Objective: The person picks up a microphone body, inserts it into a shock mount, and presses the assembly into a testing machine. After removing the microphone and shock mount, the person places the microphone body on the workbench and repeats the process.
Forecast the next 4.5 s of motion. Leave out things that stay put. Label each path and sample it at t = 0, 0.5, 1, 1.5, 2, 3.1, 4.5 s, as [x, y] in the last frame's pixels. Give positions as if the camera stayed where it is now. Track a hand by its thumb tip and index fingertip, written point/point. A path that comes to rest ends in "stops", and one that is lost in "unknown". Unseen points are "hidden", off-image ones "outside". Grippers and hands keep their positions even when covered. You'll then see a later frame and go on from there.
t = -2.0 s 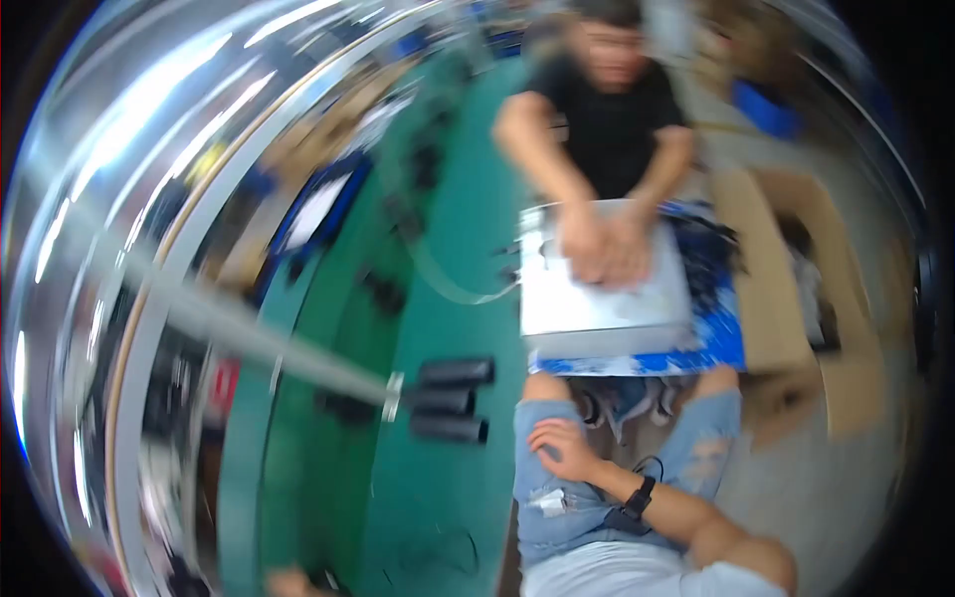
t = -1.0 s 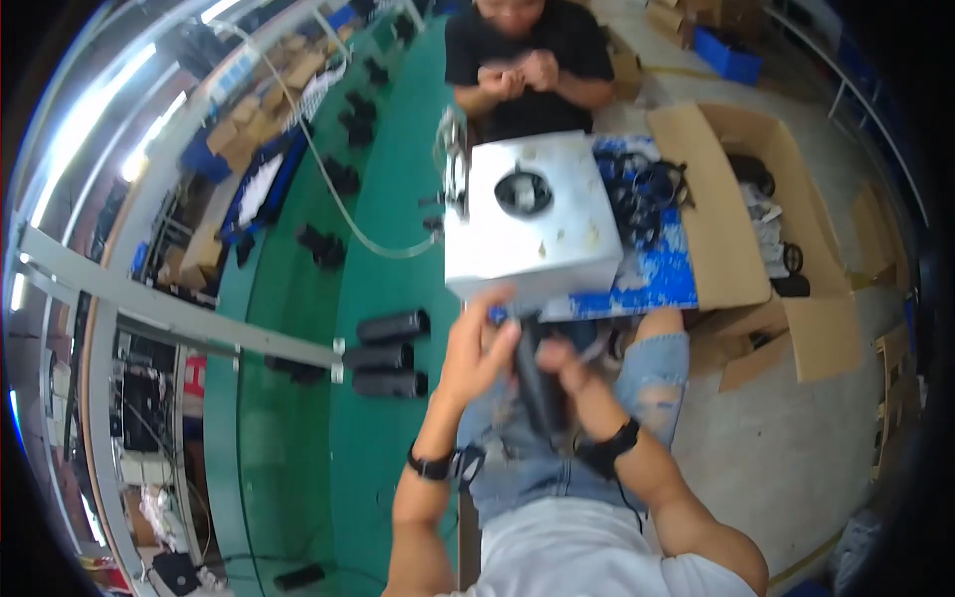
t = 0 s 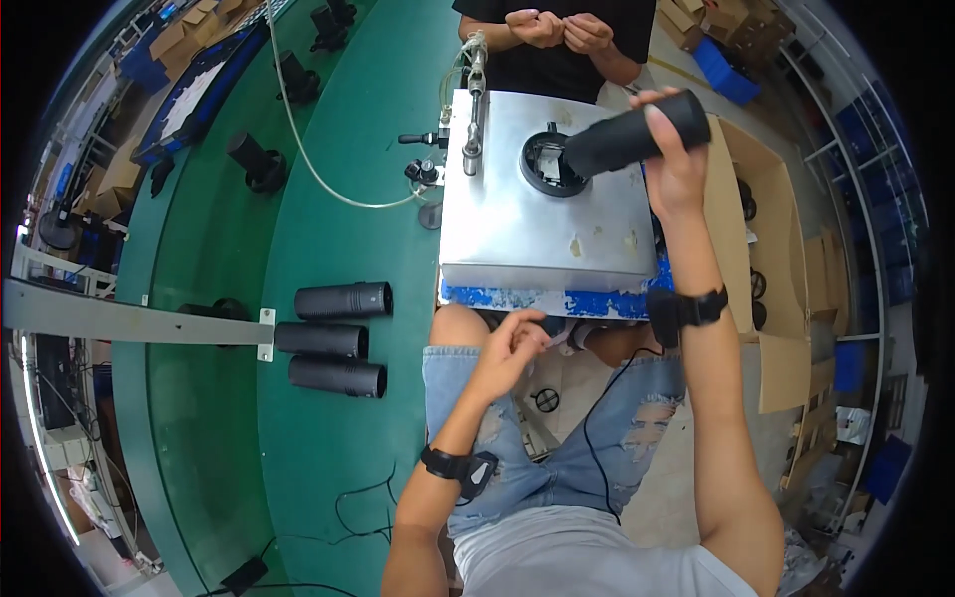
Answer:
black cylindrical microphone body: [634, 134] [540, 110] [553, 123] [570, 122] [561, 120] [338, 454] [229, 436]
black cylindrical microphone body: [243, 575] [243, 575] [243, 575] [243, 575] [243, 575] [243, 575] [239, 527]
black ring shock mount: [555, 163] [555, 163] [555, 163] [555, 163] [555, 163] [386, 435] [255, 430]
left hand: [537, 338]/[542, 317] [549, 344]/[554, 331] [547, 336]/[556, 324] [466, 203]/[437, 155] [418, 126]/[404, 115] [422, 412]/[368, 380] [214, 514]/[204, 522]
right hand: [654, 116]/[662, 91] [542, 128]/[544, 97] [542, 126]/[568, 112] [557, 110]/[580, 110] [556, 122]/[568, 113] [486, 444]/[477, 359] [496, 382]/[499, 354]

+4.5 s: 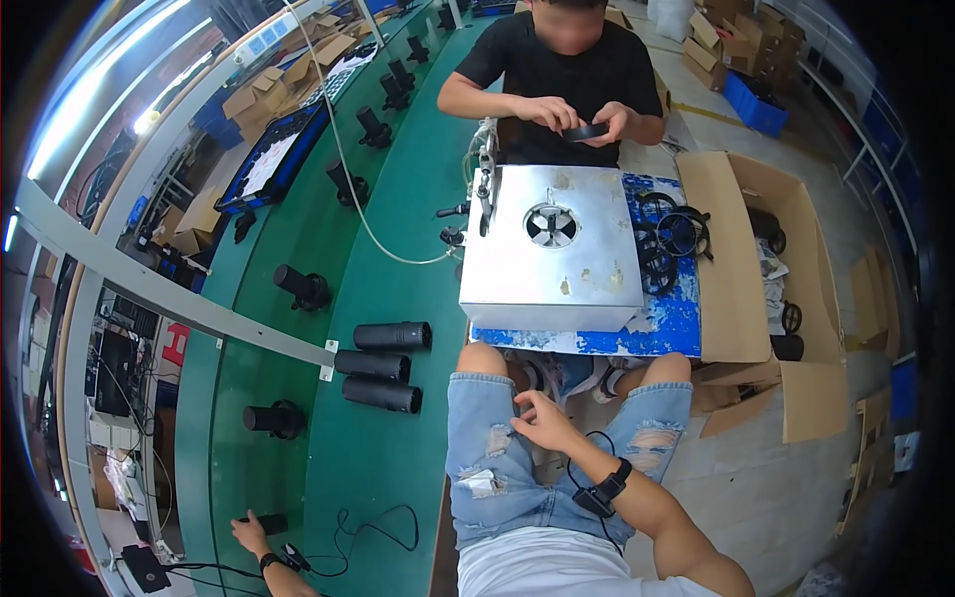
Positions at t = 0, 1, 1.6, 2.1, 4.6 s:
black cylindrical microphone body: [267, 524] [493, 397] [553, 398] [557, 393] [657, 314]
left hand: [247, 515]/[236, 520] [444, 385]/[457, 365] [517, 428]/[510, 396] [521, 421]/[513, 402] [613, 365]/[578, 299]
right hand: [513, 423]/[519, 400] [527, 372]/[477, 371] [582, 407]/[560, 368] [587, 385]/[566, 368] [721, 288]/[654, 226]

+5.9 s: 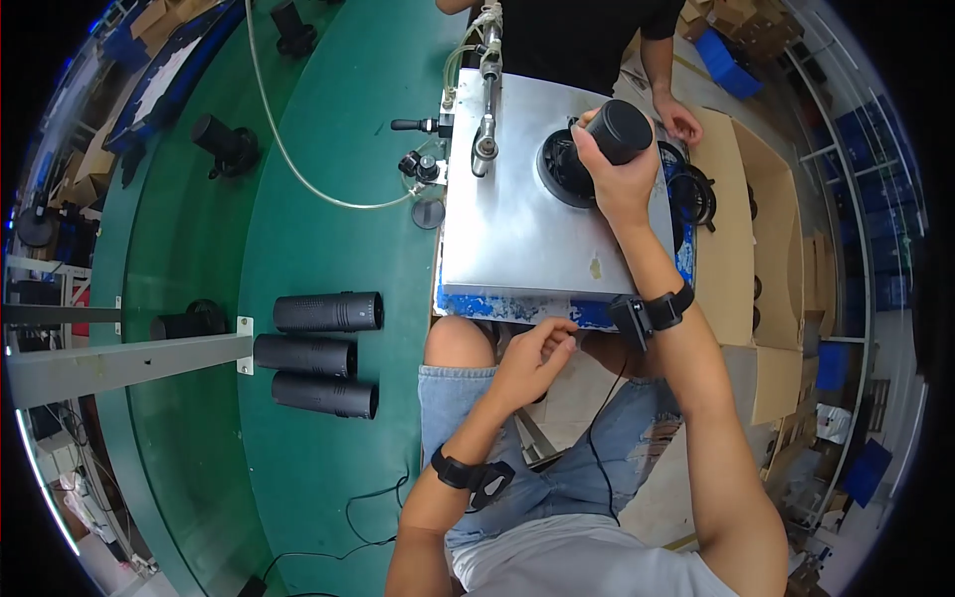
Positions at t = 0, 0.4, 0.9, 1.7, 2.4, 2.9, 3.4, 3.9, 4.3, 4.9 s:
black cylindrical microphone body: [604, 145] [608, 137] [611, 142] [607, 138] [606, 135] [542, 447] [181, 405] [181, 372] stops
black cylindrical microphone body: [251, 588] [251, 588] [251, 588] [251, 588] [251, 588] [251, 588] [251, 588] [251, 588] [232, 517] [414, 409]
black ring shock mount: [573, 167] [573, 167] [573, 167] [573, 167] [574, 168] [320, 307] [210, 389] [207, 364] stops
left hand: [573, 346]/[574, 330] [575, 351]/[573, 335] [547, 320]/[551, 308] [421, 118]/[402, 117] [412, 123]/[395, 131] [551, 459]/[458, 388] [182, 399]/[174, 402] [172, 477]/[162, 492] [213, 543]/[201, 558] [435, 487]/[415, 440]
right hand: [579, 136]/[606, 122] [585, 124]/[613, 110] [589, 129]/[595, 123] [604, 120]/[593, 94] [608, 112]/[592, 98] [549, 551]/[491, 378] [533, 405]/[522, 389] [555, 362]/[545, 356] [546, 378]/[539, 371] [513, 434]/[493, 409]

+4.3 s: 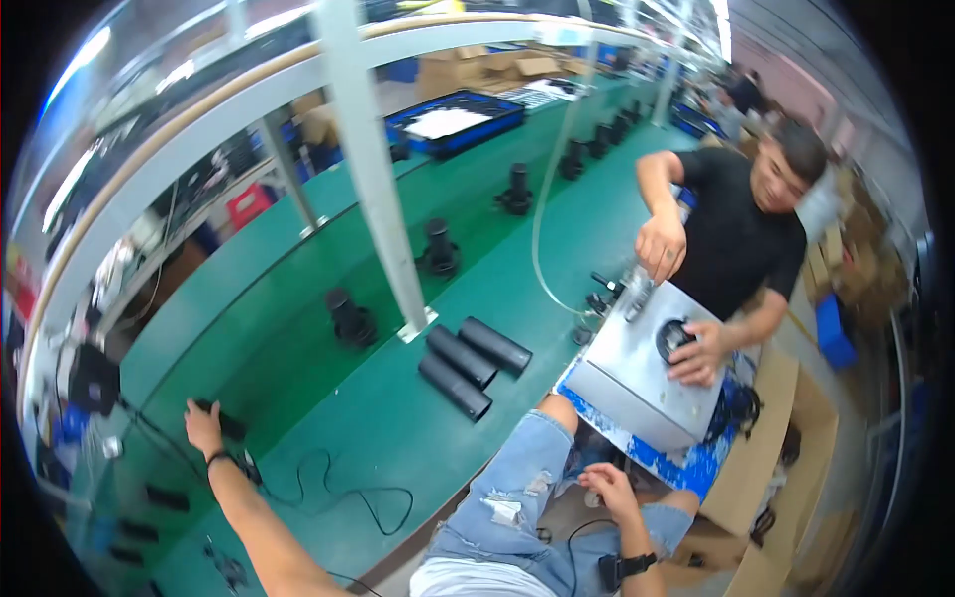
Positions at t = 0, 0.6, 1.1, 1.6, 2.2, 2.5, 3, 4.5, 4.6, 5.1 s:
black cylindrical microphone body: [221, 421] [536, 464] [667, 443] [687, 408] [698, 332] [699, 329] [700, 332] [315, 332] [316, 331] [324, 317]
black ring shock mount: [677, 342] [677, 342] [677, 342] [677, 342] [677, 342] [677, 342] [677, 342] [331, 352] [335, 350] [339, 335]
left hand: [214, 404]/[189, 398] [523, 448]/[540, 406] [626, 482]/[631, 448] [612, 436]/[628, 461] [604, 460]/[609, 460] [604, 463]/[609, 462] [612, 326]/[616, 327] [326, 323]/[299, 325] [331, 324]/[303, 326] [228, 390]/[203, 388]
right hand: [592, 475]/[588, 471] [573, 465]/[567, 447] [697, 443]/[686, 403] [733, 400]/[727, 369] [691, 309]/[705, 306] [695, 306]/[711, 311] [694, 315]/[703, 313] [565, 474]/[565, 462] [566, 478]/[565, 470] [575, 484]/[574, 481]

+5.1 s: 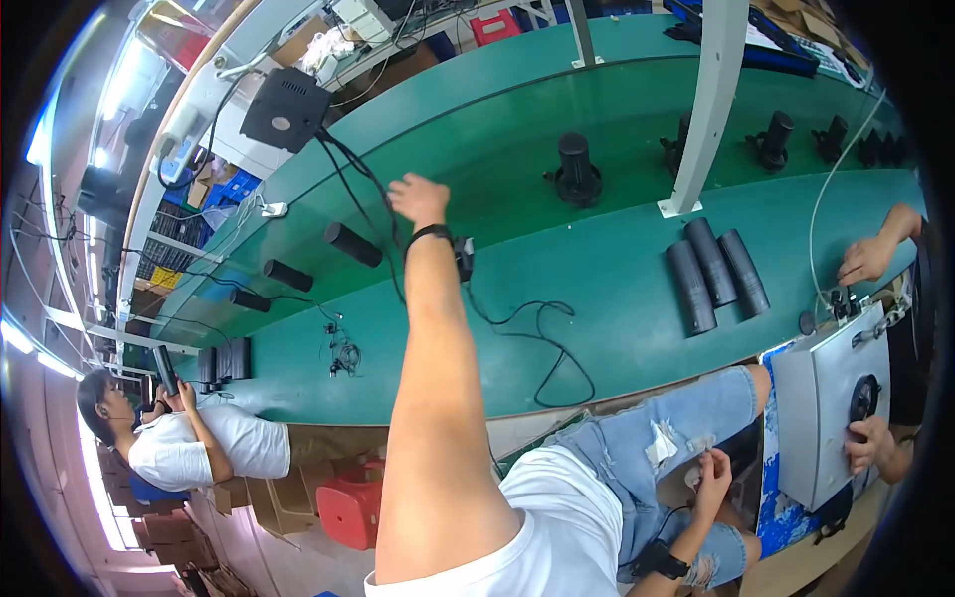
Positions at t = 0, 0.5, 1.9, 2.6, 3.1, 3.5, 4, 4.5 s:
black cylindrical microphone body: [354, 245] [371, 240] [811, 475] [878, 406] [875, 411] [876, 402] [877, 466] [854, 485]
black ring shock mount: [864, 406] [864, 406] [864, 406] [864, 406] [864, 406] [868, 392] [864, 455] [833, 486]
black valve lever: [851, 284] [851, 284] [851, 284] [851, 284] [845, 284] [839, 280] [868, 315] [868, 315]
left hand: [439, 184]/[409, 175] [372, 221]/[349, 219] [783, 439]/[778, 465] [757, 453]/[756, 460] [860, 276]/[855, 263] [843, 284]/[835, 271] [832, 463]/[873, 383] [793, 517]/[846, 413]
right hand: [710, 458]/[710, 455] [703, 463]/[705, 460] [865, 499]/[883, 454] [887, 382]/[900, 391] stops

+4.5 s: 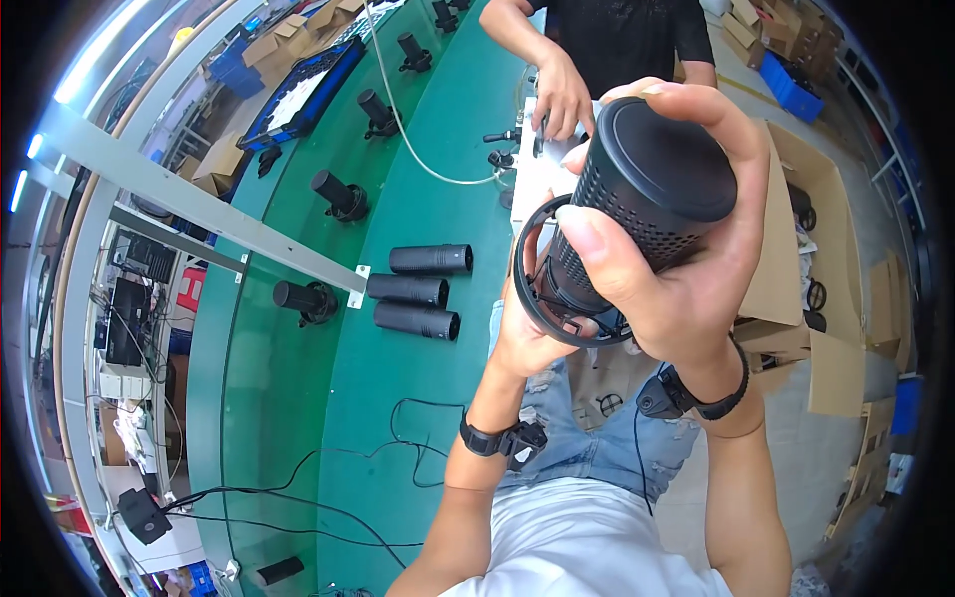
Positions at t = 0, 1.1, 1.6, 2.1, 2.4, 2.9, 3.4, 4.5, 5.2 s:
black cylindrical microphone body: [630, 209] [615, 229] [624, 228] [635, 235] [629, 229] [608, 232] [638, 224] [641, 239] [645, 241]
black ring shock mount: [579, 273] [569, 305] [580, 298] [583, 307] [584, 304] [580, 306] [597, 302] stops
left hand: [603, 332]/[543, 213] [589, 356]/[546, 229] [596, 349]/[544, 247] [618, 357]/[549, 236] [591, 332]/[557, 244] [534, 285]/[571, 254] [574, 329]/[569, 258] [569, 324]/[577, 243] [571, 315]/[585, 241]
right hand: [582, 229]/[654, 91] [560, 242]/[638, 150] [567, 233]/[626, 142] [591, 228]/[650, 140] [582, 229]/[641, 137] [615, 218]/[621, 112] [633, 245]/[658, 116] [627, 252]/[652, 127] [630, 251]/[669, 146]

